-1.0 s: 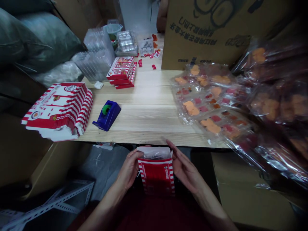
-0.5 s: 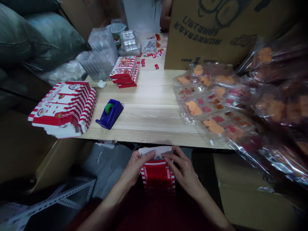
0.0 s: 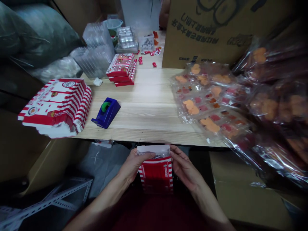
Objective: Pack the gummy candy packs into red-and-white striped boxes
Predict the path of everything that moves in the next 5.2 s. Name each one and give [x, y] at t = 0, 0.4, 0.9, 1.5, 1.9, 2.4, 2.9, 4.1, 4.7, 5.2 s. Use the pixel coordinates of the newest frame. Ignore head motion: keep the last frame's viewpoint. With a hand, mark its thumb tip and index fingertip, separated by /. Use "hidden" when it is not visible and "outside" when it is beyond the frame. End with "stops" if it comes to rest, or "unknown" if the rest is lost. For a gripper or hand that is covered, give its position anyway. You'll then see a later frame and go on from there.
red-and-white striped box filled with gummy candy: [156, 171] [156, 171] [152, 171] [151, 175] [152, 175] [156, 172] stops
left hand: [156, 154]/[155, 149] [154, 154]/[148, 148] [155, 146]/[152, 143] [161, 155]/[152, 155] [164, 154]/[157, 157] [141, 143]/[144, 135] [148, 153]/[150, 150] [150, 156]/[155, 153] [153, 150]/[159, 147] [153, 149]/[156, 148]
right hand: [171, 153]/[168, 146] [171, 152]/[169, 149] [162, 155]/[160, 149] [163, 153]/[161, 151] [164, 151]/[162, 150] [167, 152]/[166, 147] [166, 151]/[163, 147] [166, 156]/[166, 156] [163, 151]/[158, 148] [161, 150]/[157, 149]

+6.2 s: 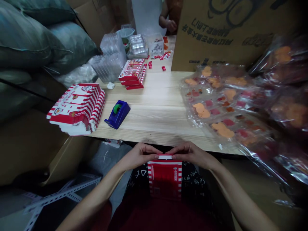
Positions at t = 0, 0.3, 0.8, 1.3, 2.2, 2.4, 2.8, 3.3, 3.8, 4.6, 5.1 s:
left hand: [160, 158]/[164, 155] [157, 155]/[160, 153] [158, 153]/[162, 151] [158, 154]/[162, 152] [173, 155]/[170, 150] [172, 157]/[170, 156] [170, 161]/[171, 160] [168, 159]/[169, 157] [163, 161]/[166, 152] [149, 162]/[158, 157] [155, 171]/[161, 158]
right hand: [171, 158]/[165, 155] [170, 153]/[165, 149] [170, 152]/[165, 151] [172, 155]/[166, 151] [174, 156]/[167, 152] [178, 158]/[170, 153] [181, 165]/[173, 159] [178, 162]/[170, 157] [187, 162]/[180, 158] [180, 167]/[171, 161] [184, 170]/[173, 163]

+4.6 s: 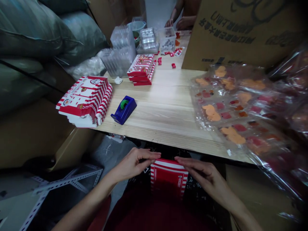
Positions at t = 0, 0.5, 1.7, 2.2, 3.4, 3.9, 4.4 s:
red-and-white striped box filled with gummy candy: [168, 180] [169, 180] [168, 177] [166, 178] [162, 166] [181, 160] [183, 141]
left hand: [154, 161]/[164, 157] [160, 170]/[168, 158] [121, 114]/[117, 116] [113, 114]/[115, 117] [162, 158]/[152, 145] [160, 178]/[175, 166] [153, 151]/[155, 138]
right hand: [187, 169]/[177, 162] [190, 172]/[179, 164] [181, 165]/[174, 160] [182, 169]/[175, 165] [176, 169]/[165, 158] [243, 182]/[217, 150] [200, 158]/[201, 141]

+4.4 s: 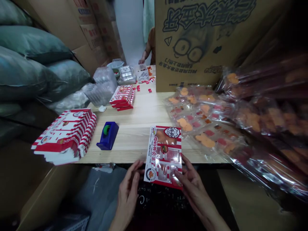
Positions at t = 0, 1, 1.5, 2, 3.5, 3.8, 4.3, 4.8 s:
red-and-white striped box filled with gummy candy: [164, 156] [119, 91] stops
empty red-and-white striped box: [63, 130] [63, 130] [60, 134] [130, 134] [162, 181] [160, 190] [156, 198] [157, 193]
left hand: [138, 173]/[139, 159] [110, 96]/[106, 98] [72, 131]/[68, 133] [114, 160]/[122, 146] [172, 186]/[169, 161] [157, 166]/[153, 156] [153, 177]/[154, 179] [161, 164]/[163, 169]

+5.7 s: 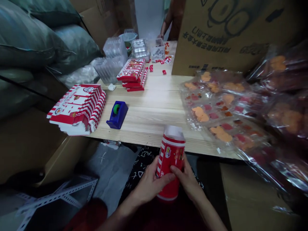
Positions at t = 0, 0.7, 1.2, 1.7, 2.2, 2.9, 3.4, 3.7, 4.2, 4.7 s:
empty red-and-white striped box: [170, 164] [165, 163] [169, 162] [164, 167] [162, 171] [162, 175] [162, 177] [162, 176] [164, 180] [165, 177]
left hand: [175, 175]/[173, 161] [159, 162]/[160, 159] [161, 161]/[163, 155] [154, 158]/[155, 150] [148, 152]/[149, 147] [149, 153]/[151, 152] [150, 148]/[146, 136] [151, 148]/[156, 141] [155, 155]/[159, 153] [160, 150]/[165, 146]
right hand: [170, 165]/[175, 146] [179, 168]/[170, 156] [172, 160]/[172, 151] [175, 167]/[170, 155] [173, 172]/[170, 153] [175, 153]/[171, 153] [173, 149]/[175, 137] [174, 150]/[175, 149] [175, 157]/[170, 153] [173, 151]/[168, 148]

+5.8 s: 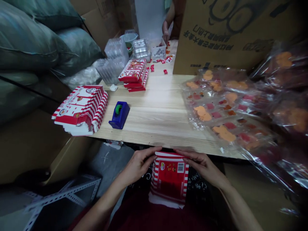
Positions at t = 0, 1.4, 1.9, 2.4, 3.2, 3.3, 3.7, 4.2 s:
empty red-and-white striped box: [169, 178] [164, 177] [164, 178] [158, 171] [162, 174] [161, 175] [157, 170] [152, 164]
left hand: [156, 157]/[163, 146] [151, 154]/[156, 147] [153, 154]/[160, 151] [147, 148]/[154, 144] [111, 116]/[111, 120] [110, 119]/[112, 121] [108, 130]/[110, 133] [150, 155]/[138, 142]
right hand: [183, 159]/[176, 150] [174, 156]/[171, 152] [173, 157]/[169, 152] [172, 155]/[167, 151] [175, 163]/[170, 157] [174, 162]/[170, 156] [176, 161]/[171, 153] [161, 164]/[152, 155]

